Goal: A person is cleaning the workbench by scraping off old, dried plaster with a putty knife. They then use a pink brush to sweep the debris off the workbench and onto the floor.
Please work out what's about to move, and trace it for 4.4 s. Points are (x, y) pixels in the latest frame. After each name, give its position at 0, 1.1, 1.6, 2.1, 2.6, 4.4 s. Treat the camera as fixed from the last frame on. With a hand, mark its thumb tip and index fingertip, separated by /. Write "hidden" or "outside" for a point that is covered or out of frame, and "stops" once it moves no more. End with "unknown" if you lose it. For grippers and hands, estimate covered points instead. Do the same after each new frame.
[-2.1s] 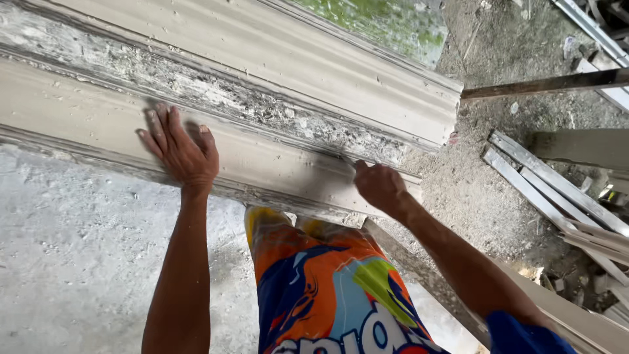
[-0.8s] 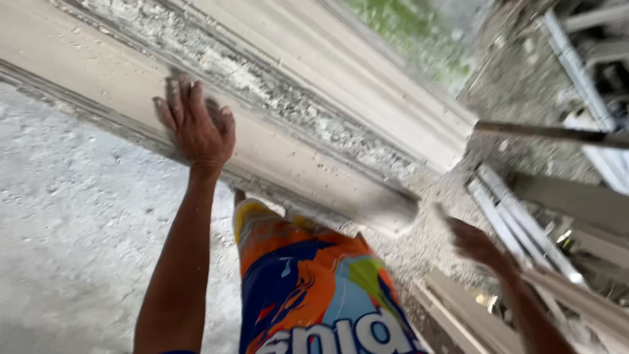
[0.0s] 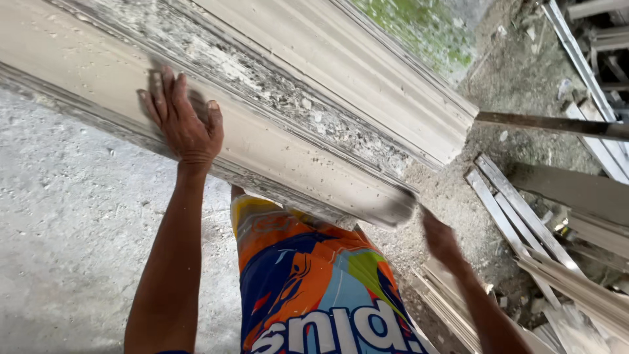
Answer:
metal putty knife: (422, 209) (121, 51) (257, 117) outside outside hidden
left hand: (215, 109)/(183, 81) (118, 83)/(60, 80) (138, 84)/(68, 84) (44, 65)/outside outside outside
right hand: (429, 238)/(418, 225) (137, 68)/(156, 67) (271, 140)/(273, 129) outside outside unknown

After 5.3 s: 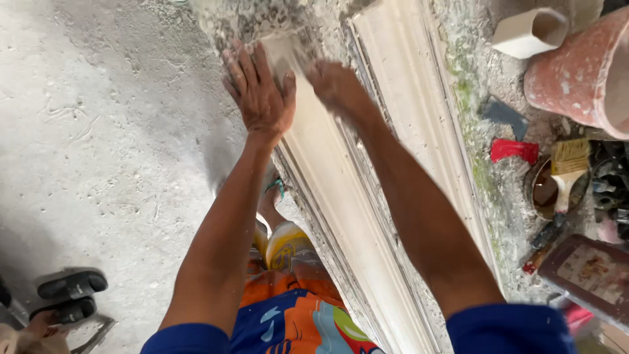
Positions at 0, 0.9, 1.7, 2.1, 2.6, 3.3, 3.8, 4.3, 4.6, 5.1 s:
metal putty knife: (304, 63) (325, 98) (324, 86) (384, 220) (331, 91) (331, 90) outside outside outside outside
left hand: (290, 71)/(255, 43) (284, 64)/(249, 33) (288, 68)/(252, 35) (295, 75)/(258, 42) (268, 81)/(252, 44) outside outside outside outside outside
right hand: (311, 78)/(314, 94) (319, 107)/(328, 107) (320, 128)/(322, 116) (372, 230)/(376, 232) (311, 105)/(317, 112) (322, 106)/(328, 129) outside outside outside outside

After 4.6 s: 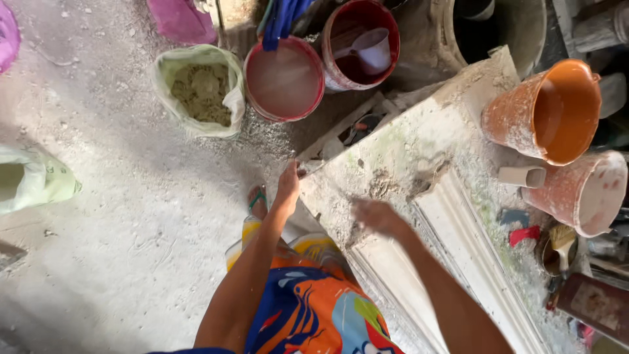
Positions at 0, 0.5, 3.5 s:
metal putty knife: (343, 195) (319, 226) (481, 341)
left hand: (292, 165)/(298, 167) (243, 189)/(256, 196) (481, 294)/(493, 287)
right hand: (356, 213)/(354, 207) (330, 246)/(327, 240) (486, 349)/(474, 343)

